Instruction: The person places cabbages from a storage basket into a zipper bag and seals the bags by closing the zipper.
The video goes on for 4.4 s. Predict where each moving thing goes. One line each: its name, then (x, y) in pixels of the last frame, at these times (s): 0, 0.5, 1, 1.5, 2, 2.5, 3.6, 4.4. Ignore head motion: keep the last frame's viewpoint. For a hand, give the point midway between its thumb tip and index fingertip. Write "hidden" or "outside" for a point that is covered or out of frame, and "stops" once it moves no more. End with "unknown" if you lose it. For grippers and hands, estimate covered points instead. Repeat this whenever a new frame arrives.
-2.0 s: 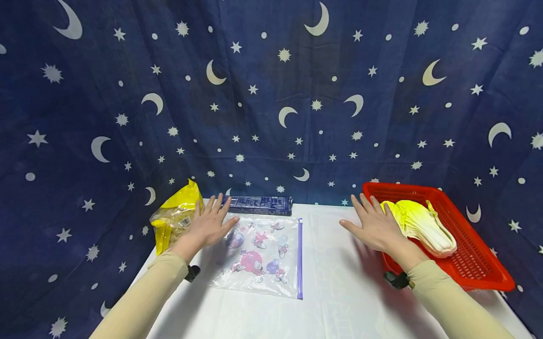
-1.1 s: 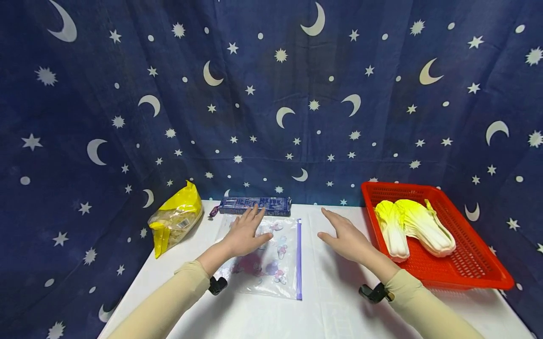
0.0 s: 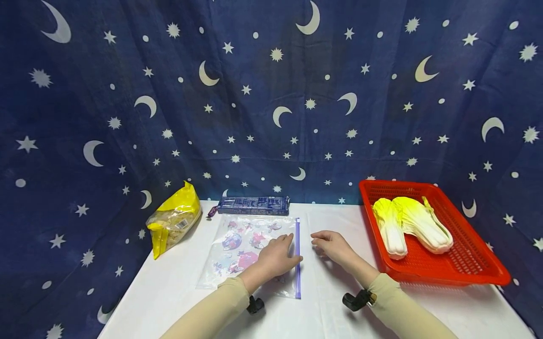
clear patterned zipper bag with purple zip: (254, 255) (254, 255) (253, 254) (252, 253) (253, 252) (258, 252) (274, 250) (283, 247)
left hand: (298, 247) (298, 248) (286, 243) (284, 244) (286, 246) (287, 243) (279, 230) (282, 225)
right hand: (315, 241) (315, 244) (311, 244) (301, 246) (300, 245) (303, 240) (317, 231) (323, 226)

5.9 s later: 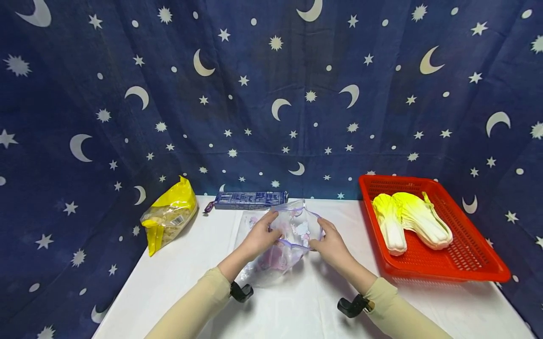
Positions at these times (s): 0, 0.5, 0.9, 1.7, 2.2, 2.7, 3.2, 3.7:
right hand: (317, 231) (323, 226) (359, 198) (408, 207) (401, 218) (394, 226) stops

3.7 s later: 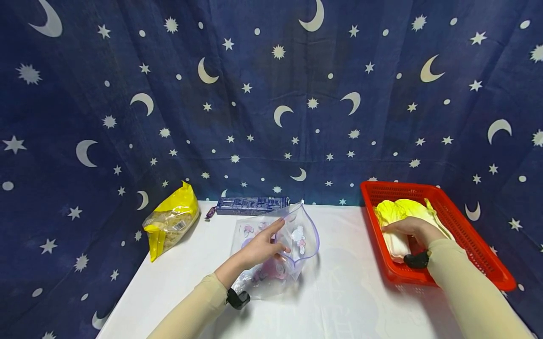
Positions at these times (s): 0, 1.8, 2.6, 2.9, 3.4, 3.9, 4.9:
yellow and white napa cabbage: (394, 231) (402, 203) (355, 207) (340, 213) (326, 221) (324, 235) (323, 244)
right hand: (394, 233) (408, 200) (364, 203) (349, 209) (330, 218) (324, 235) (322, 244)

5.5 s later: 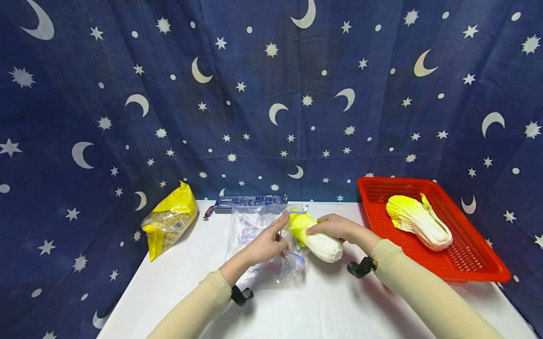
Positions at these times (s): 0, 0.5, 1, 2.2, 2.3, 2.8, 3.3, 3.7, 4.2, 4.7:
clear patterned zipper bag with purple zip: (265, 245) (263, 246) (270, 247) (273, 246) (274, 246) (276, 245) (279, 244) (277, 246) (276, 246) (280, 242)
yellow and white napa cabbage: (314, 238) (310, 232) (307, 228) (301, 233) (301, 233) (302, 234) (302, 230) (299, 232) (298, 231) (294, 223)
left hand: (291, 231) (292, 232) (293, 235) (295, 234) (295, 234) (298, 233) (296, 229) (293, 229) (289, 228) (281, 221)
right hand: (312, 235) (312, 228) (310, 221) (307, 230) (306, 230) (302, 231) (313, 224) (322, 231) (316, 236) (317, 223)

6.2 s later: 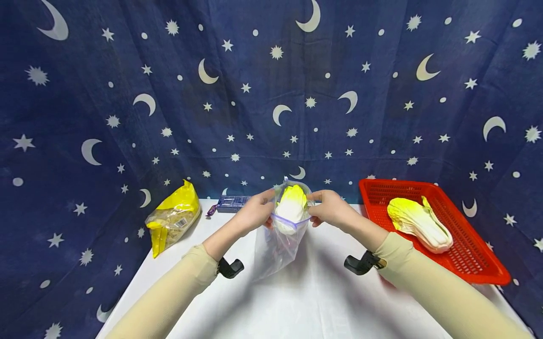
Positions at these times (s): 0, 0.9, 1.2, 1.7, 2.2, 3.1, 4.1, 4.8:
clear patterned zipper bag with purple zip: (284, 232) (285, 226) (284, 226) (287, 226) (284, 225) (274, 225) (252, 227) (262, 233)
yellow and white napa cabbage: (290, 208) (292, 197) (292, 198) (288, 217) (280, 235) (265, 233) (229, 232) (236, 228)
left hand: (276, 198) (277, 184) (278, 184) (281, 183) (276, 180) (260, 178) (262, 192) (280, 212)
right hand: (310, 206) (312, 192) (312, 191) (307, 190) (309, 190) (302, 191) (286, 215) (302, 231)

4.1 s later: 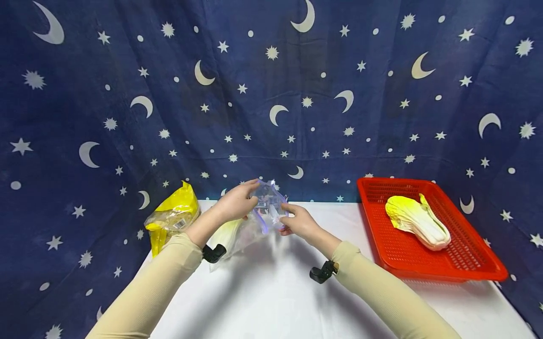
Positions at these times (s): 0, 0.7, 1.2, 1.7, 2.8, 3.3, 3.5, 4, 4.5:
clear patterned zipper bag with purple zip: (249, 227) (260, 233) stops
yellow and white napa cabbage with a loose leaf: (418, 221) (418, 221) (418, 221) (418, 221) (415, 220) (414, 219) (411, 217) (404, 213) (402, 224)
left hand: (260, 192) (278, 211) (280, 215) stops
right hand: (283, 215) (300, 231) (317, 218) (386, 194) unknown

